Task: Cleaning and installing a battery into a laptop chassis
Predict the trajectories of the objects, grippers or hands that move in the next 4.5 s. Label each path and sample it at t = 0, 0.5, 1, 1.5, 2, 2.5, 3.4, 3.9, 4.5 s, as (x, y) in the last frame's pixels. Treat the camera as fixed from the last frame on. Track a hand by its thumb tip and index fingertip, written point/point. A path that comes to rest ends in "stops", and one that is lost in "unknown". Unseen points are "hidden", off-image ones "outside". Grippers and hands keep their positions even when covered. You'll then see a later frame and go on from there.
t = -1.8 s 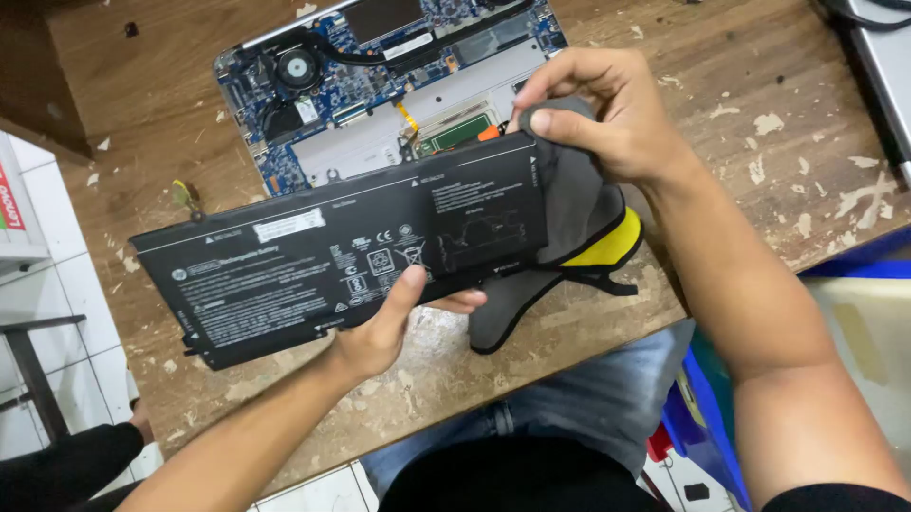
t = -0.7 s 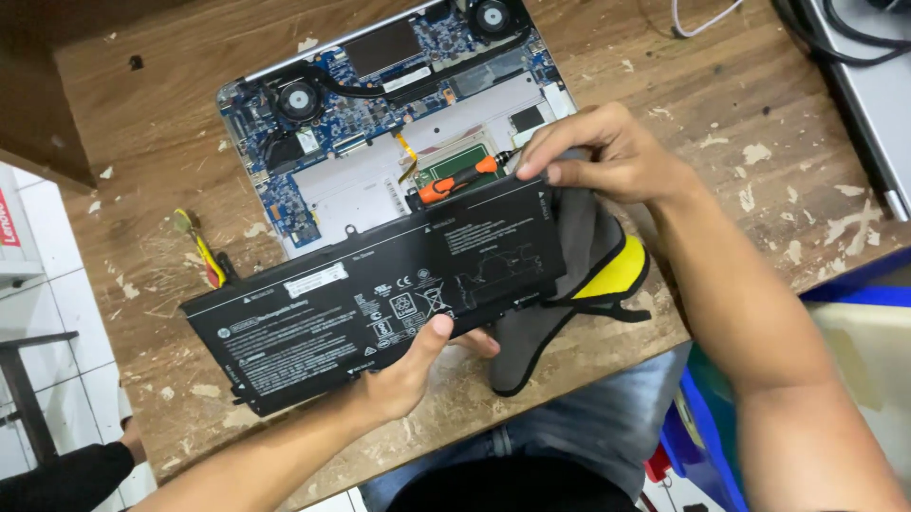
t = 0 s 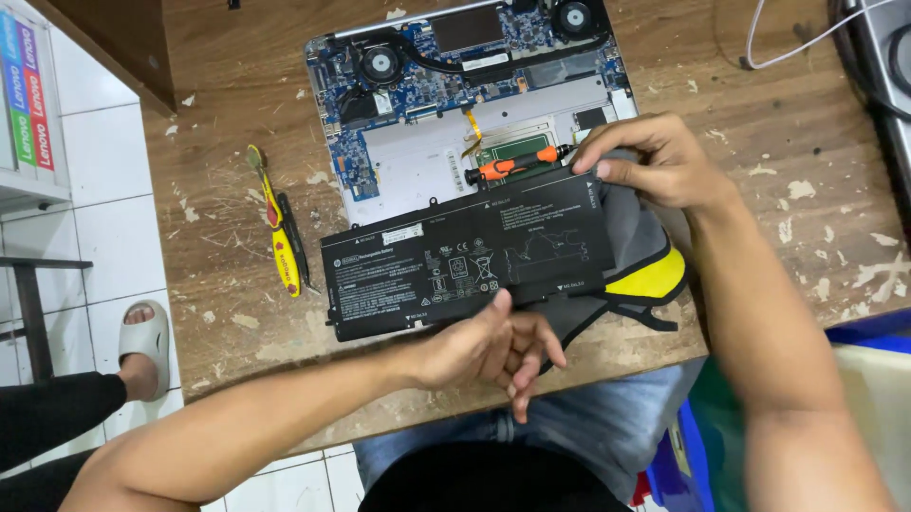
black HP laptop battery: (467, 253) (469, 264) (435, 278) stops
gray and yellow cleaning cloth: (626, 263) (620, 273) (610, 277) stops
left hand: (504, 291)/(566, 365) (544, 253)/(550, 195) (519, 213)/(489, 220) (520, 217)/(487, 226) (520, 220)/(487, 235) stops
right hand: (591, 172)/(582, 167) (589, 179)/(574, 169) (558, 202)/(550, 185) (557, 208)/(553, 200) (564, 199)/(562, 185) (555, 211)/(551, 197) stops

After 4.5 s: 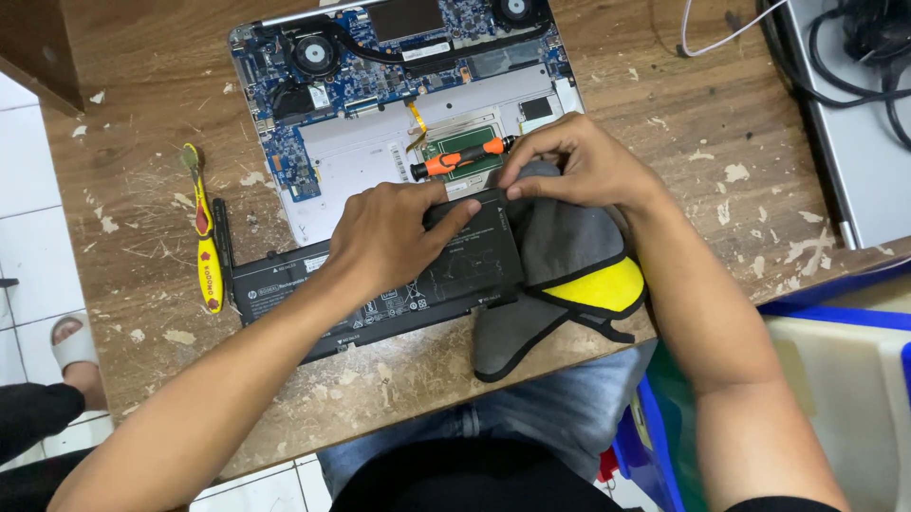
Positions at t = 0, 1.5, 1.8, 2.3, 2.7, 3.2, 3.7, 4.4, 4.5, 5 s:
black HP laptop battery: (377, 279) (378, 278) (378, 277) (377, 277) (382, 283) (389, 297) (384, 298) (381, 294) (373, 288) (347, 266)
gray and yellow cleaning cloth: (564, 269) (564, 271) (564, 271) (560, 266) (561, 265) (565, 288) (563, 288) (559, 293) (557, 286) (555, 272)
left hand: (467, 209)/(435, 232) (463, 205)/(431, 227) (465, 207)/(433, 231) (465, 210)/(432, 230) (470, 225)/(446, 234) (493, 253)/(465, 204) (495, 253)/(471, 208) (503, 250)/(481, 194) (497, 242)/(471, 185) (474, 210)/(440, 190)
right hand: (503, 198)/(503, 190) (498, 200)/(501, 190) (501, 201)/(504, 192) (496, 184)/(499, 177) (496, 186)/(492, 189) (484, 230)/(475, 209) (484, 236)/(483, 212) (472, 236)/(473, 215) (485, 226)/(486, 205) (519, 202)/(516, 172)

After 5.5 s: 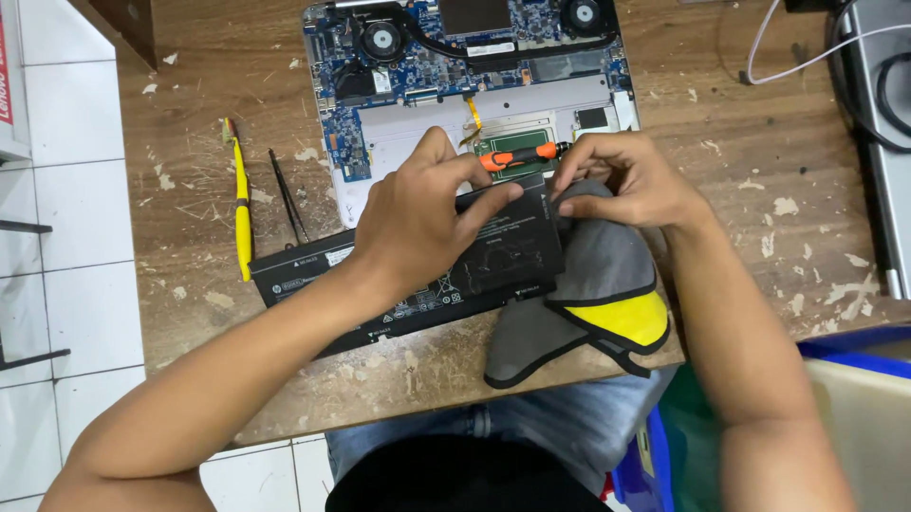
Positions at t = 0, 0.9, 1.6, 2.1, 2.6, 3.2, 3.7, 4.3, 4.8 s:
black HP laptop battery: (413, 266) (424, 272) (422, 270) (428, 269) stops
left hand: (515, 194)/(482, 193) (502, 211)/(478, 197) (505, 211)/(483, 203) (506, 198)/(483, 195) stops
right hand: (560, 213)/(560, 187) (558, 180)/(572, 154) (539, 187)/(539, 166) (536, 168)/(547, 157) (539, 180)/(541, 164) (543, 181)/(550, 167) (538, 172)/(544, 156) (540, 175)/(547, 161) (547, 187)/(553, 175)

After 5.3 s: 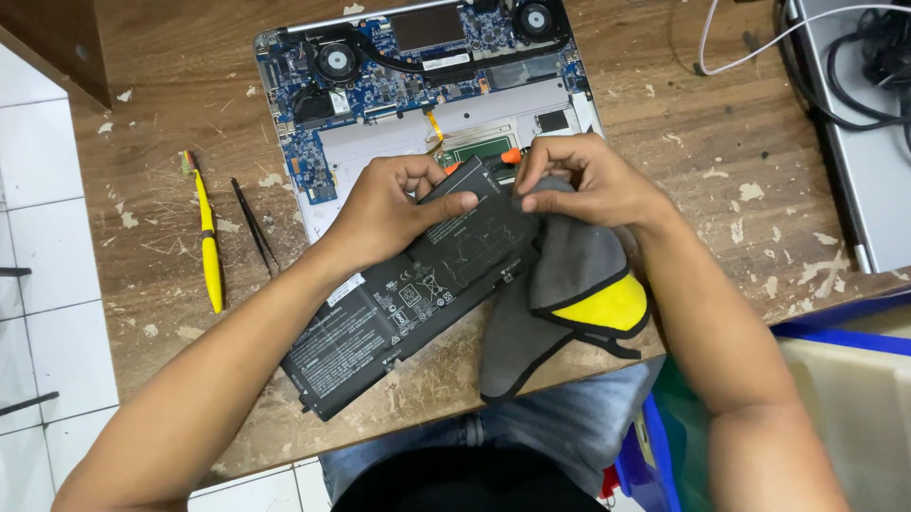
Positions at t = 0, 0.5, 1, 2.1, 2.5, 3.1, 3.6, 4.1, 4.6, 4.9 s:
gray and yellow cleaning cloth: (571, 284) (563, 278) (562, 277) (567, 282) (559, 275) (545, 254) (546, 264) (545, 257) (553, 273) (562, 289)
right hand: (518, 203)/(519, 187) (509, 191)/(511, 176) (514, 199)/(512, 185) (515, 201)/(516, 194) (501, 185)/(501, 174) (509, 141)/(509, 131) (495, 165)/(487, 159) (517, 156)/(512, 149) (514, 184)/(512, 175) (531, 213)/(532, 201)

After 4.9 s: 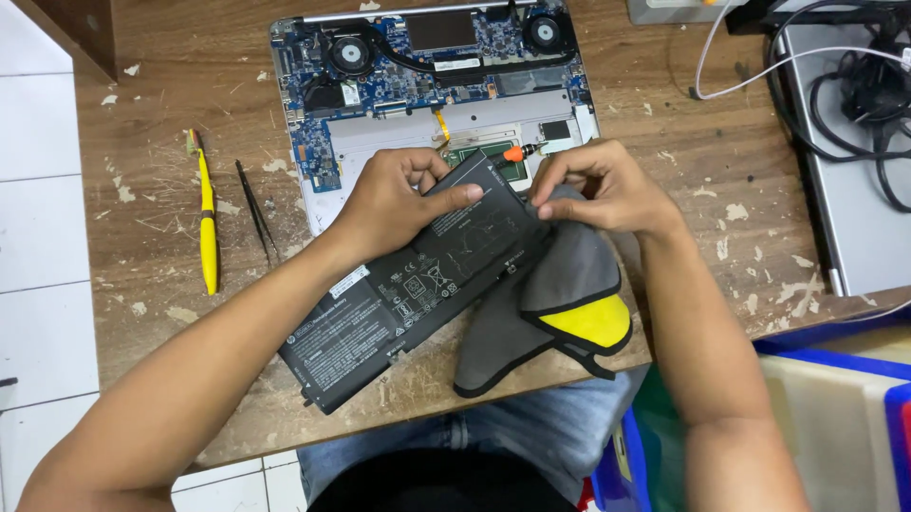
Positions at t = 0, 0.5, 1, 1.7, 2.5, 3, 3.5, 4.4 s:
black HP laptop battery: (408, 280) (411, 280) (413, 277) (407, 274) (416, 264) stops
gray and yellow cleaning cloth: (558, 290) (563, 290) (570, 286) (565, 282) (542, 259) (544, 250) (548, 262) (553, 270)
left hand: (473, 191)/(451, 191) (470, 190)/(450, 191) (469, 186)/(449, 187) (466, 175)/(450, 184) (450, 151)/(442, 164) (453, 153)/(446, 166) (463, 160)/(456, 170) (443, 149)/(439, 166)
right hand: (533, 215)/(534, 204) (535, 220)/(536, 210) (534, 211)/(535, 205) (535, 203)/(536, 184) (530, 159)/(533, 158) (538, 151)/(538, 146) (533, 171)/(535, 169) (552, 196)/(554, 185)

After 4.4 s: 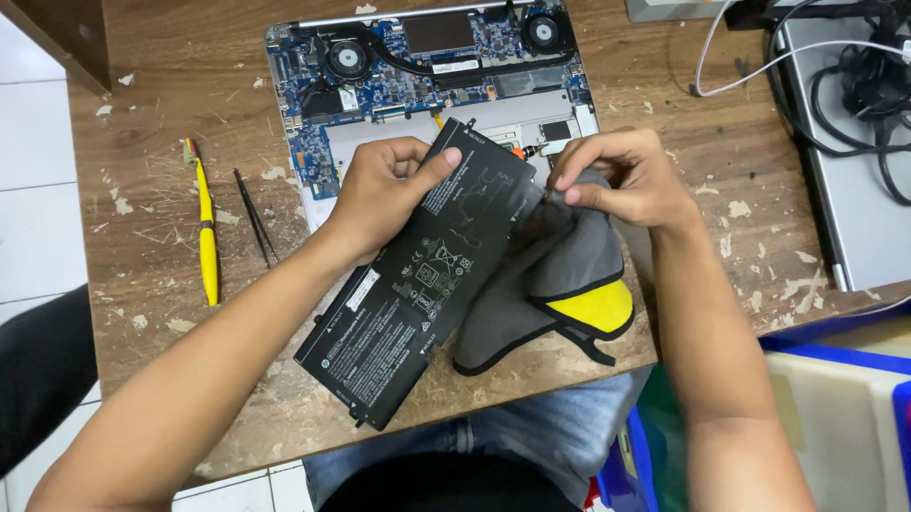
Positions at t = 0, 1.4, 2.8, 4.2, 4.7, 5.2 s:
black HP laptop battery: (420, 270) (429, 261) (444, 255) (440, 248) (436, 249) (433, 239)
gray and yellow cleaning cloth: (558, 273) (541, 256) (551, 244) (556, 237) (554, 238) (546, 250)
left hand: (444, 153)/(441, 169) (459, 143)/(449, 150) (464, 171)/(458, 123) (459, 146)/(462, 115) (460, 145)/(454, 113) (435, 131)/(433, 115)
right hand: (556, 199)/(557, 187) (528, 167)/(538, 158) (558, 146)/(565, 136) (551, 141)/(557, 134) (544, 142)/(551, 135) (532, 160)/(537, 159)

